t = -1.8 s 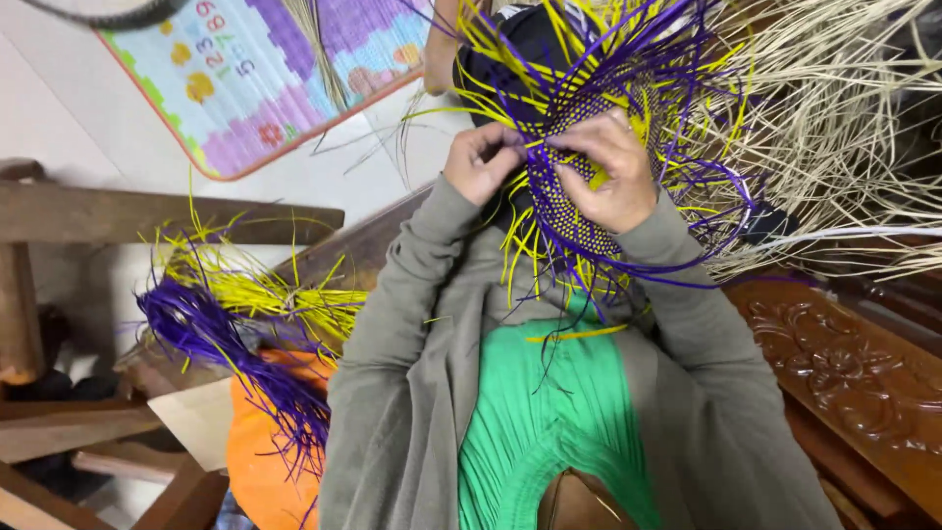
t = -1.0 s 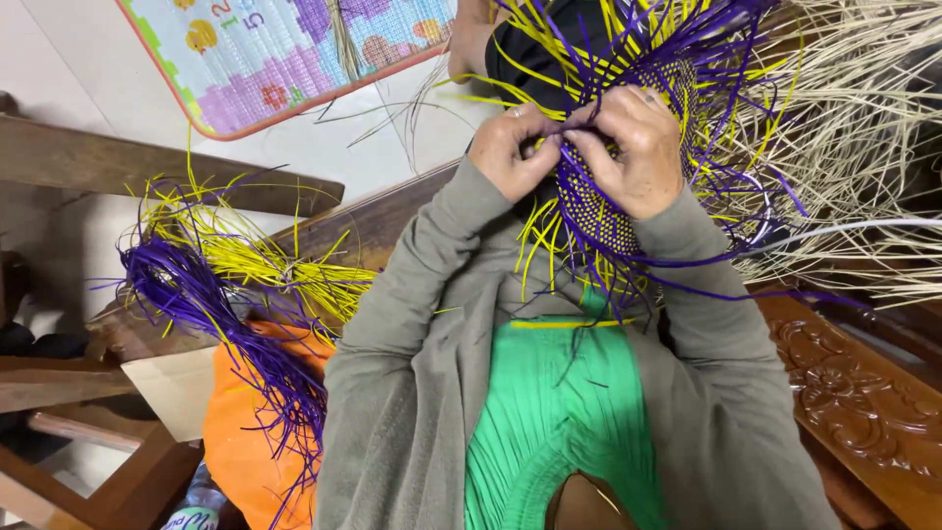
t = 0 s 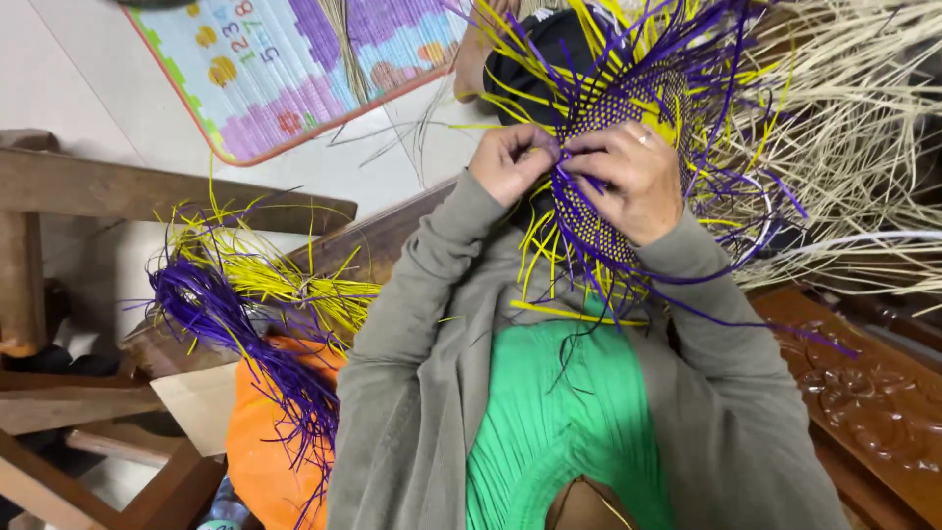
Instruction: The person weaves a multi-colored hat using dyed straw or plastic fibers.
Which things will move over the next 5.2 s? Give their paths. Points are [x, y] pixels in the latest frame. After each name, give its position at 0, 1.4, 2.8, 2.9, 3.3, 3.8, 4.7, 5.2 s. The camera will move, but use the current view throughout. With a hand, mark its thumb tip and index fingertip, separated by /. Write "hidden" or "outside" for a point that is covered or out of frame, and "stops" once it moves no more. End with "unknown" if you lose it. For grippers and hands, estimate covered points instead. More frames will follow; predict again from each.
left hand: [551, 159]/[554, 160] [560, 156]/[557, 140] [545, 167]/[545, 167] [548, 171]/[545, 175] [540, 161]/[544, 152] [540, 154]/[534, 164] [543, 153]/[545, 161] [551, 149]/[549, 135]
right hand: [575, 180]/[570, 166] [575, 141]/[574, 121] [542, 225]/[528, 200] [539, 227]/[524, 201] [606, 181]/[598, 152] [562, 153]/[560, 140] [564, 151]/[564, 145] [564, 141]/[569, 127]

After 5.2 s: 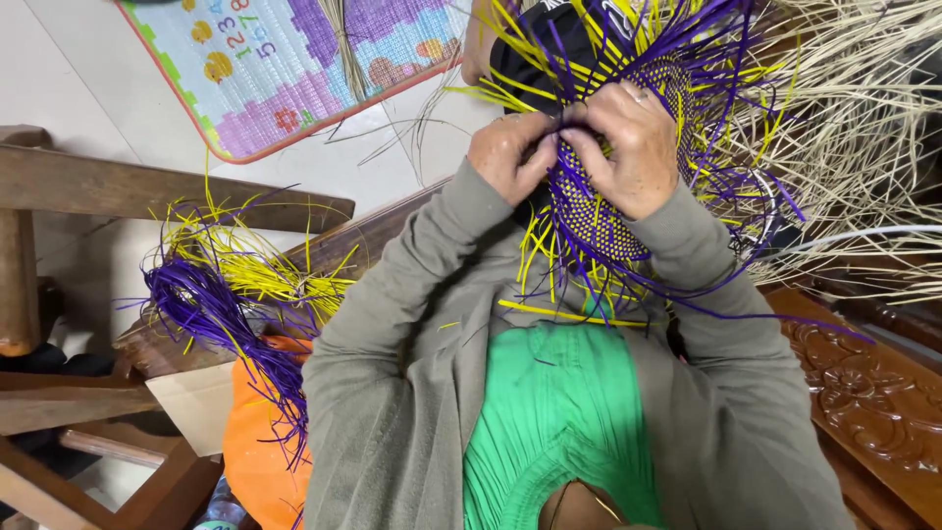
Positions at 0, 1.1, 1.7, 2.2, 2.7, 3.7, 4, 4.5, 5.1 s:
left hand: [554, 142]/[551, 127] [564, 143]/[565, 135] [562, 141]/[557, 147] [568, 144]/[562, 150] [565, 144]/[558, 141] [555, 164]/[551, 152] [554, 146]/[563, 130] [541, 156]/[535, 143] [556, 187]/[527, 163]
right hand: [568, 134]/[573, 120] [580, 137]/[588, 124] [572, 132]/[582, 121] [580, 208]/[585, 198] [853, 522]/[668, 460] [569, 157]/[571, 137] [567, 184]/[564, 172] [531, 272]/[532, 246] [531, 272]/[539, 250]

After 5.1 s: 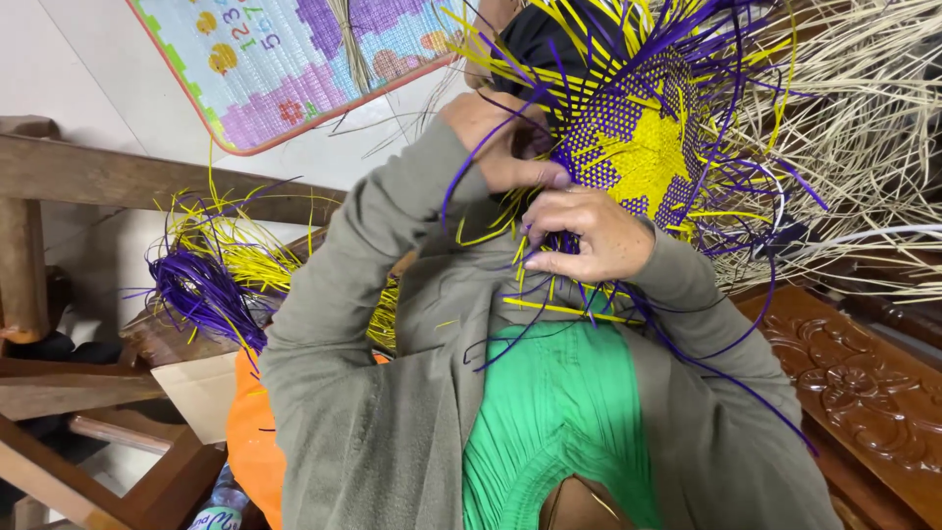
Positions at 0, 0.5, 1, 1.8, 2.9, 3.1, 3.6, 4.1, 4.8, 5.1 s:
left hand: [560, 183]/[531, 157] [543, 137]/[541, 129] [542, 138]/[538, 145] [547, 136]/[546, 147] [562, 139]/[558, 130] [557, 138]/[557, 126] [565, 135]/[558, 127] [559, 138]/[564, 120] [561, 138]/[554, 125] [562, 147]/[566, 125]
right hand: [533, 268]/[541, 246] [630, 146]/[637, 137] [570, 157]/[570, 134] [569, 138]/[573, 125] [579, 128]/[585, 112] [577, 133]/[584, 121] [575, 110]/[578, 103] [579, 139]/[587, 125] [567, 193]/[581, 170] [582, 142]/[585, 122]

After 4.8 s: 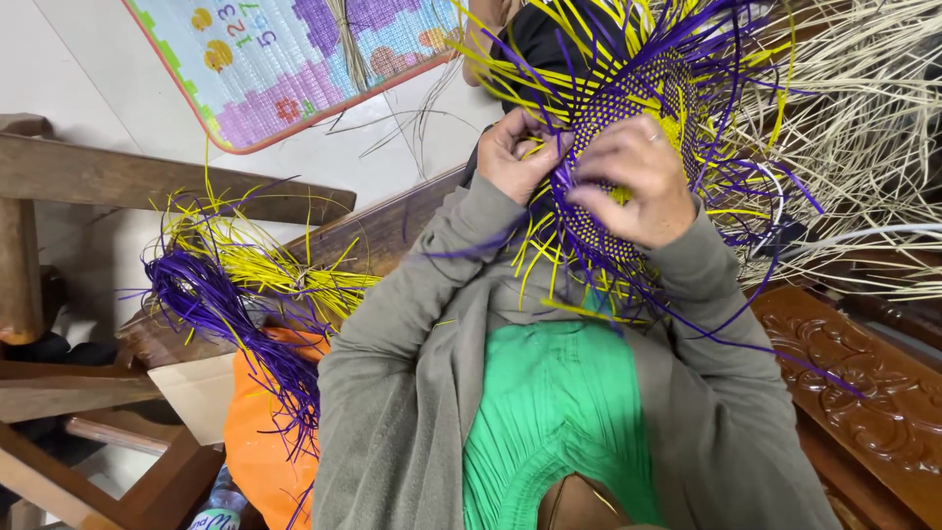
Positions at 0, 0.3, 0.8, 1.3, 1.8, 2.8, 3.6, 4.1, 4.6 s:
left hand: [563, 143]/[556, 130] [564, 152]/[568, 130] [571, 147]/[570, 139] [534, 136]/[543, 121] [547, 139]/[541, 146] [541, 133]/[543, 134] [556, 140]/[552, 136] [551, 140]/[549, 122] [542, 125]/[549, 131]
right hand: [569, 196]/[582, 174] [584, 146]/[587, 127] [513, 299]/[494, 251] [588, 159]/[593, 133] [581, 158]/[588, 131] [573, 131]/[571, 121] [572, 128]/[575, 116] [569, 124]/[574, 112] [570, 149]/[577, 130]

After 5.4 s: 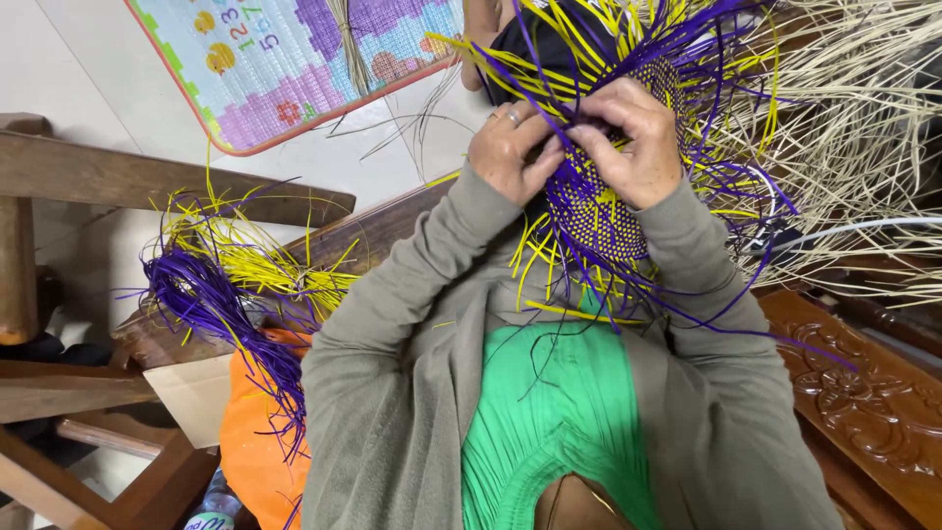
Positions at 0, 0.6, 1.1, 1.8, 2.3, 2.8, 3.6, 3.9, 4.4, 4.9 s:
purple and yellow woven hat: [618, 153] [618, 151] [616, 149] [624, 150] [629, 146] [632, 143] [633, 138] [630, 145] [638, 145] [642, 150]
left hand: [556, 144]/[557, 121] [564, 130]/[551, 126] [562, 133]/[556, 131] [553, 145]/[545, 137] [556, 135]/[524, 127] [642, 258]/[653, 246] [608, 281]/[619, 267] [520, 131]/[513, 113] [569, 135]/[565, 135] [563, 160]/[560, 151]
right hand: [575, 130]/[582, 110] [581, 102]/[584, 96] [598, 171]/[588, 145] [649, 279]/[640, 294] [704, 244]/[710, 238] [670, 242]/[685, 229] [556, 166]/[578, 127] [555, 192]/[570, 149] [578, 231]/[569, 168] [605, 262]/[587, 210]

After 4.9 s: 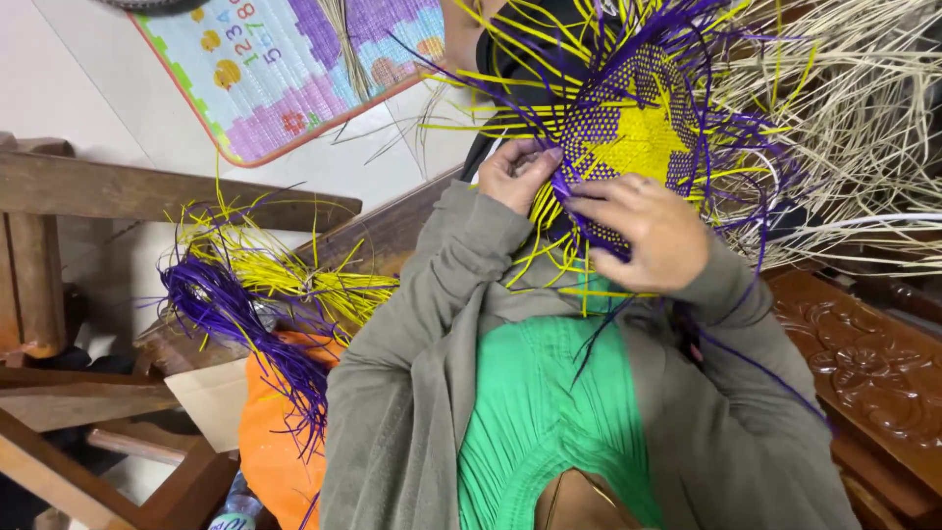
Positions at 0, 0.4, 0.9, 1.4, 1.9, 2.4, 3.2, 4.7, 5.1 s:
left hand: [552, 156]/[549, 148] [554, 149]/[543, 137] [552, 152]/[553, 137] [538, 140]/[540, 144] [554, 140]/[543, 136] [538, 155]/[535, 145] [545, 149]/[544, 154] [542, 148]/[544, 142] [541, 140]/[543, 143]
right hand: [594, 254]/[573, 204] [570, 148]/[567, 131] [574, 145]/[580, 136] [528, 217]/[522, 204] [515, 213]/[514, 204] [586, 157]/[586, 139] [561, 158]/[560, 135] [571, 134]/[555, 127] [567, 156]/[558, 142]

